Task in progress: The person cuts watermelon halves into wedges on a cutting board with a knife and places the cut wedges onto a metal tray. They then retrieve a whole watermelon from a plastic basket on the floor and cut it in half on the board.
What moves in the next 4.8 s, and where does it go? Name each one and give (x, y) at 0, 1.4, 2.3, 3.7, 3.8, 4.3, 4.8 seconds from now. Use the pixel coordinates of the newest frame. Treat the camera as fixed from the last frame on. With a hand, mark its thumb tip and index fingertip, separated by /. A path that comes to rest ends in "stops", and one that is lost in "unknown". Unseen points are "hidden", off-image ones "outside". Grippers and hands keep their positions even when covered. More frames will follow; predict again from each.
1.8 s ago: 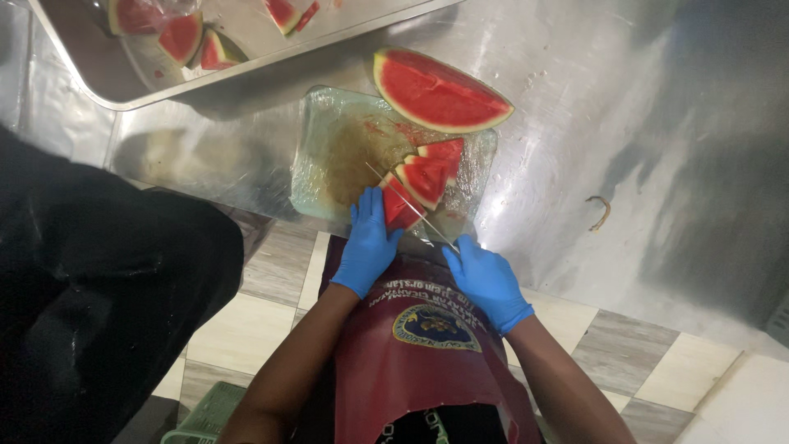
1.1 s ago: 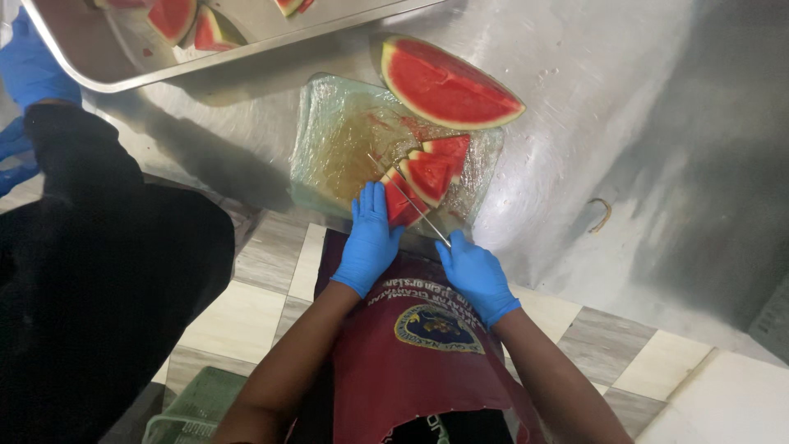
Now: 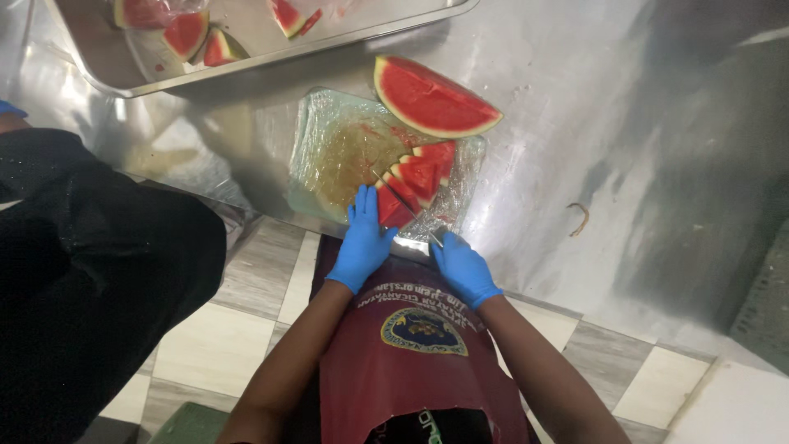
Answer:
kitchen knife: (419, 218) (415, 222) (407, 229) (405, 227) (404, 228) (400, 235) (411, 223)
left hand: (397, 230)/(370, 188) (406, 234)/(381, 189) (400, 239)/(378, 205) (401, 237)/(377, 204) (399, 239)/(377, 209) (397, 242)/(378, 215) (389, 233)/(369, 203)
right hand: (431, 243)/(442, 237) (440, 261)/(449, 252) (413, 244)/(421, 236) (430, 264)/(443, 259) (429, 265)/(443, 260) (422, 260)/(435, 257) (435, 255)/(444, 244)

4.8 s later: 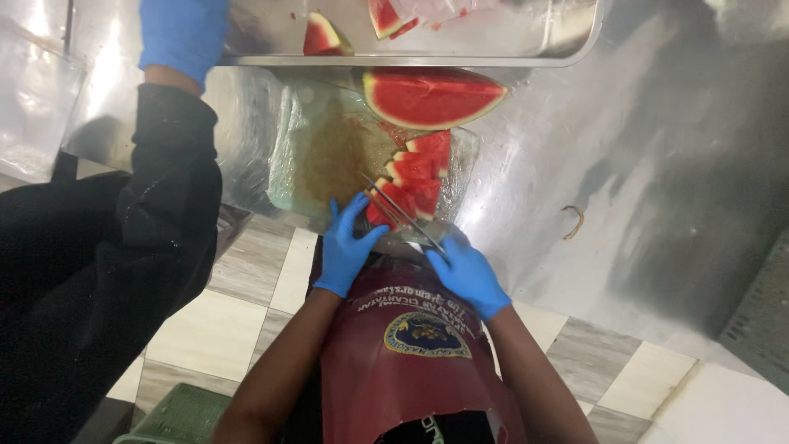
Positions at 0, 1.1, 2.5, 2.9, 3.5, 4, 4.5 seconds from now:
kitchen knife: (407, 218) (430, 197) (540, 233) (540, 242) (532, 229) (529, 222) (524, 223)
bunch of watermelon slices: (393, 202) (404, 206) (306, 25) stops
small stack of watermelon slices: (429, 148) (429, 148) (429, 148) (425, 148) (430, 161) (422, 179) (234, 2)
left hand: (385, 229)/(365, 198) (399, 229)/(409, 173) (423, 175)/(426, 163) (429, 192)/(435, 171) (419, 184)/(437, 149) (423, 194)/(439, 172) (264, 3)/outside
right hand: (430, 252)/(439, 241) (400, 234)/(427, 190) (484, 263)/(490, 253) (488, 268)/(491, 260) (488, 261)/(491, 253) stops

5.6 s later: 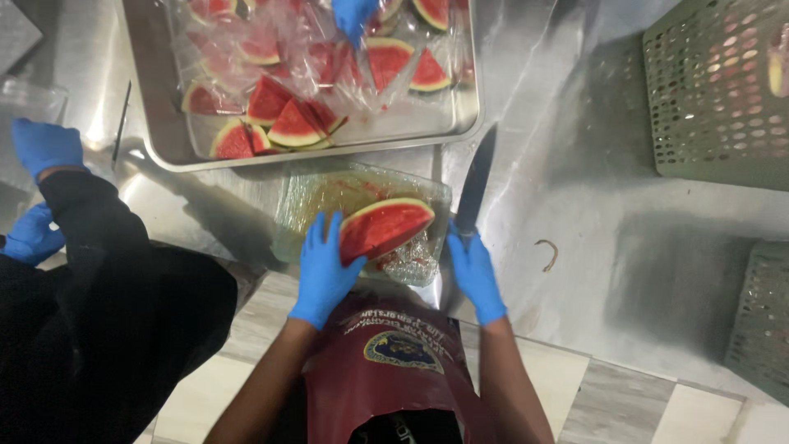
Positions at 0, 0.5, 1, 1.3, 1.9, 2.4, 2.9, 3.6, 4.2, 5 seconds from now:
kitchen knife: (472, 194) (428, 244) (426, 243) (427, 245) (408, 225) (454, 240) (404, 250) (384, 227) (484, 249) (422, 251)
large watermelon quarter: (380, 229) (386, 231) (387, 232) (387, 234) (382, 231) (366, 241) (371, 237) (369, 240) (347, 241) (347, 241)
triangular watermelon wedge: hidden hidden hidden hidden hidden hidden hidden (401, 220) (407, 218) (413, 236)
left hand: (366, 261)/(338, 215) (395, 259)/(388, 210) (394, 260)/(391, 209) (394, 262)/(391, 210) (390, 257)/(381, 208) (358, 269)/(346, 209) (373, 265)/(356, 218) (375, 265)/(355, 219) (410, 228)/(416, 195) (409, 243)/(395, 212)
right hand: (451, 236)/(454, 220) (446, 290)/(456, 289) (445, 286)/(459, 287) (445, 288)/(459, 290) (419, 253)/(429, 242) (458, 285)/(457, 275) (427, 292)/(437, 292) (402, 260)/(409, 246) (476, 288)/(476, 292) (437, 292)/(444, 276)

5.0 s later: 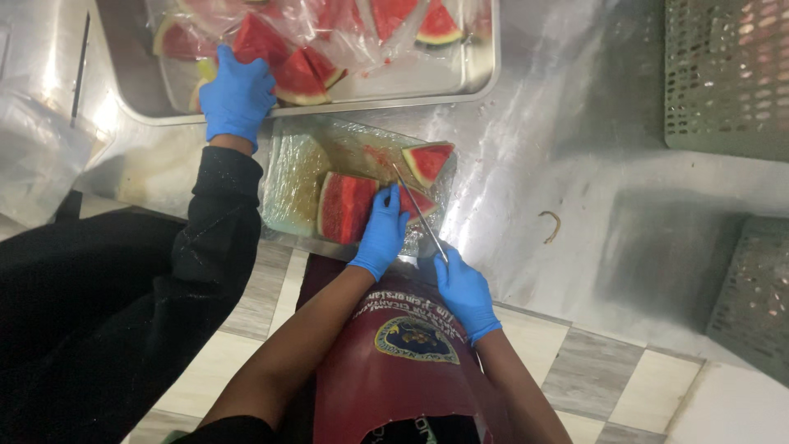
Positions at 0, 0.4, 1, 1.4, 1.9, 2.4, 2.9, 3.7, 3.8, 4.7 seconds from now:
kitchen knife: (423, 218) (420, 218) (417, 212) (417, 214) (417, 219) (521, 242) (490, 236) (504, 251) (500, 251) (443, 210)
triangular watermelon end piece: (428, 162) (428, 162) (428, 162) (428, 162) (428, 162) (428, 162) (428, 162) (428, 162) (434, 162) (427, 190)
triangular watermelon wedge: (414, 202) (416, 205) (414, 199) (417, 212) (416, 214) (423, 206) (427, 216) (377, 68) stops
left hand: (409, 210)/(396, 176) (409, 211)/(395, 178) (413, 204)/(396, 171) (418, 219)/(399, 181) (415, 227)/(400, 185) (442, 221)/(419, 189) (439, 226)/(432, 195) (406, 125)/(387, 83) (445, 180)/(452, 139) (430, 197)/(418, 160)
right hand: (438, 261)/(444, 245) (432, 256)/(441, 248) (419, 235)/(430, 221) (422, 247)/(435, 246) (423, 251)/(432, 249) (501, 282)/(496, 294) (480, 278)/(476, 285) (484, 285)/(478, 290) (483, 284)/(477, 290) (451, 253)/(455, 242)

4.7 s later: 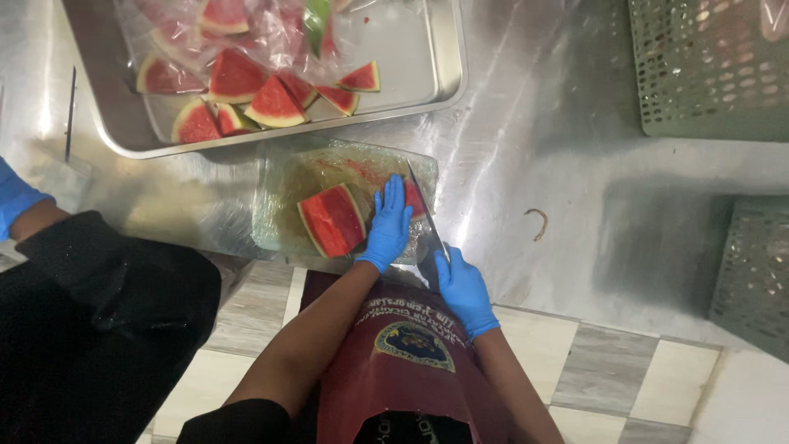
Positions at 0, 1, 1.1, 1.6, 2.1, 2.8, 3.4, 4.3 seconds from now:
kitchen knife: (429, 216) (426, 218) (425, 216) (425, 206) (503, 241) (489, 250) (445, 226) (382, 232)
large watermelon quarter: (333, 221) (333, 221) (333, 221) (333, 221) (333, 221) (333, 221) (335, 218) (351, 220)
triangular watermelon end piece: (412, 197) (417, 203) (416, 201) (419, 199) (435, 203) (412, 64) (405, 68) (405, 68)
left hand: (415, 204)/(399, 169) (417, 209)/(403, 173) (418, 209)/(404, 172) (421, 214)/(400, 171) (451, 219)/(449, 187) (449, 66)/(431, 16) (329, 244)/(320, 197) (355, 246)/(328, 201)
right hand: (439, 258)/(444, 246) (433, 256)/(441, 253) (431, 253)/(439, 252) (433, 239)/(432, 235) (487, 273)/(480, 288) (475, 281)/(468, 291) (450, 267)/(444, 259) (415, 270)/(422, 270)

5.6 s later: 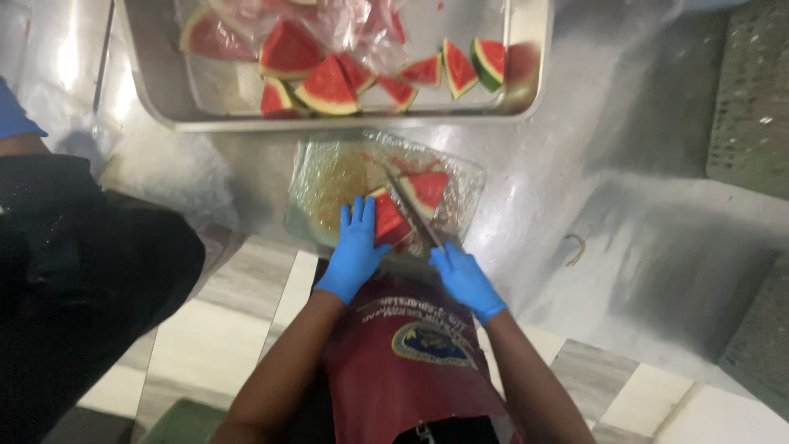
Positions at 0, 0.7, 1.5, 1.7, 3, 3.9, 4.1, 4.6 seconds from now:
kitchen knife: (414, 216) (410, 231) (399, 223) (401, 224) (410, 236) (407, 222) (410, 224) (404, 230)
right hand: (433, 248)/(437, 246) (434, 274)/(444, 273) (413, 249)/(429, 247) (411, 251)/(424, 246) (432, 281)/(441, 276) (425, 257)/(434, 252) (431, 270)/(441, 266) (426, 276)/(439, 273)

